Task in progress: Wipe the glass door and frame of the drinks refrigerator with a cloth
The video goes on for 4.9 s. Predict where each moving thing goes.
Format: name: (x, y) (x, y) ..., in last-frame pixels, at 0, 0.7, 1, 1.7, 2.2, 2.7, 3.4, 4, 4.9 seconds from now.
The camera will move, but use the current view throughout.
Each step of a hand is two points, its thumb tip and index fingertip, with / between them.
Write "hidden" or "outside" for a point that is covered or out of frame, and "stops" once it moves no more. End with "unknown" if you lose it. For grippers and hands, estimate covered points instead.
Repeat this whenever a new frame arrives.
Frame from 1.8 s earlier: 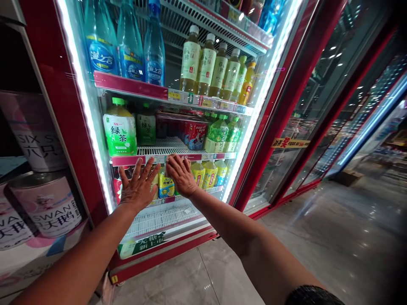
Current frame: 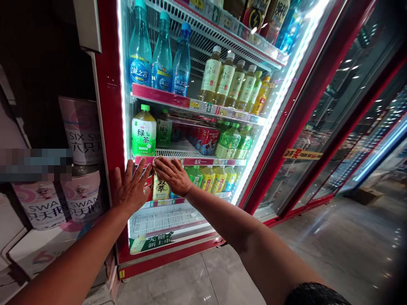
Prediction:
small beige cleaning cloth: (163, 167) (152, 154) (140, 161) (127, 135) (123, 127) (123, 140) (156, 154) (177, 158) (203, 156)
left hand: (151, 187)/(151, 165) (144, 185)/(138, 162) (139, 185)/(128, 161) (130, 185)/(118, 163) (128, 171)/(114, 149) (129, 169)/(115, 143) (139, 166)/(129, 137) (147, 165)/(134, 139) (175, 169)/(176, 148)
right hand: (165, 176)/(153, 166) (153, 164)/(141, 152) (144, 171)/(129, 163) (131, 149)/(113, 136) (129, 140)/(106, 126) (128, 146)/(110, 136) (156, 163)/(144, 150) (179, 168)/(168, 159) (204, 166)/(195, 155)

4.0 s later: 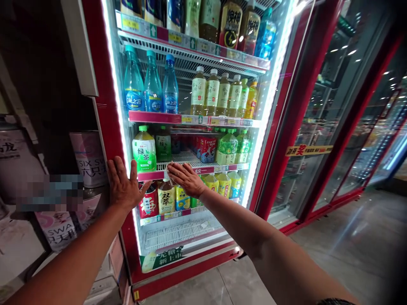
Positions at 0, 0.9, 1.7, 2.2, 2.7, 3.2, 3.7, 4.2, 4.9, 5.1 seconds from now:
small beige cleaning cloth: (176, 171) (202, 165) (221, 164) (247, 163) (250, 164) (247, 162) (258, 162) (261, 159) (254, 157) (246, 155)
left hand: (149, 181)/(133, 159) (176, 181)/(173, 162) (179, 184)/(171, 163) (179, 185)/(174, 165) (180, 184)/(174, 163) (200, 185)/(205, 167) (214, 181)/(220, 163) (217, 181)/(224, 164) (218, 184)/(224, 165) (216, 184)/(223, 167)
right hand: (179, 180)/(167, 173) (204, 175)/(193, 165) (220, 173)/(213, 164) (244, 162)/(249, 153) (248, 162)/(254, 153) (245, 162)/(251, 153) (256, 160)/(261, 154) (259, 158)/(266, 149) (250, 155)/(256, 146) (245, 156)/(250, 146)

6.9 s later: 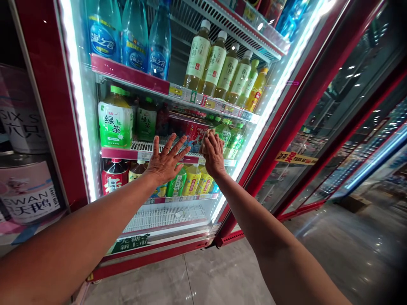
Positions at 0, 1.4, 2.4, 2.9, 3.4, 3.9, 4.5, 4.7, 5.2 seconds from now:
small beige cleaning cloth: (207, 140) (184, 135) (157, 143) (146, 141) (133, 136) (120, 136) (97, 111) (90, 125) (70, 95)
left hand: (181, 166)/(191, 147) (159, 164)/(165, 143) (139, 163)/(145, 142) (127, 161)/(135, 141) (122, 164)/(124, 139) (106, 161)/(99, 132) (90, 158)/(79, 127) (85, 155)/(74, 123) (96, 151)/(65, 115)
right hand: (206, 152)/(203, 138) (182, 148)/(175, 132) (160, 155)/(146, 140) (150, 154)/(137, 140) (135, 151)/(121, 135) (120, 148)/(104, 134) (102, 130)/(81, 110) (92, 138)/(69, 121) (78, 111)/(47, 91)

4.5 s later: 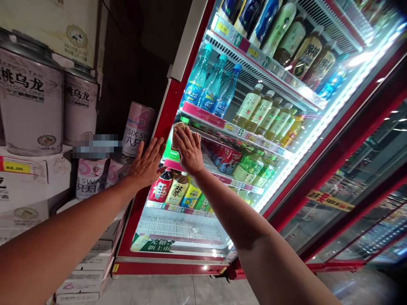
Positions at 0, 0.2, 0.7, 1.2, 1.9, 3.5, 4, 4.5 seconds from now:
small beige cleaning cloth: (181, 136) (174, 145) (172, 126) (174, 123) (189, 141) (220, 152) (219, 161) (221, 156)
left hand: (164, 166)/(165, 144) (163, 164)/(163, 141) (169, 162)/(159, 135) (168, 164)/(156, 135) (177, 165)/(173, 128) unknown
right hand: (180, 149)/(172, 135) (173, 153)/(164, 141) (173, 136)/(161, 123) (175, 136)/(164, 121) (187, 151)/(178, 138) (221, 156)/(213, 143) (225, 166)/(213, 148) (223, 163)/(215, 151)

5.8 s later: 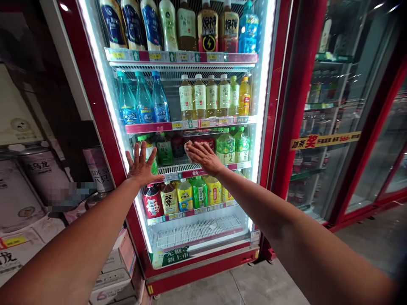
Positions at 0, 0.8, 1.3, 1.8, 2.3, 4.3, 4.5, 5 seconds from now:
small beige cleaning cloth: (193, 151) (201, 150) (215, 142) (228, 139) (235, 140) (262, 131) stops
left hand: (165, 176)/(155, 148) (164, 176)/(155, 148) (167, 171)/(156, 147) (190, 168)/(190, 148) (190, 172)/(189, 148) (204, 167)/(207, 143) stops
right hand: (200, 158)/(187, 151) (206, 156)/(194, 149) (217, 152)/(208, 139) (225, 149)/(219, 136) (232, 151)/(229, 136) (257, 133)/(261, 122) (260, 132)/(263, 122) (256, 132)/(259, 121)

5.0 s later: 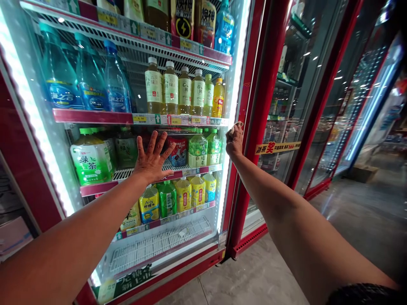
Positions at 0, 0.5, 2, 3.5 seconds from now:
small beige cleaning cloth: (232, 132) (219, 133) (184, 139) (161, 128)
left hand: (173, 173)/(175, 143) (172, 172)/(175, 143) (170, 168)/(168, 139) (131, 158)/(133, 138)
right hand: (227, 135)/(230, 124) (215, 139)/(216, 126) (189, 147)/(177, 136) (162, 140)/(151, 121)

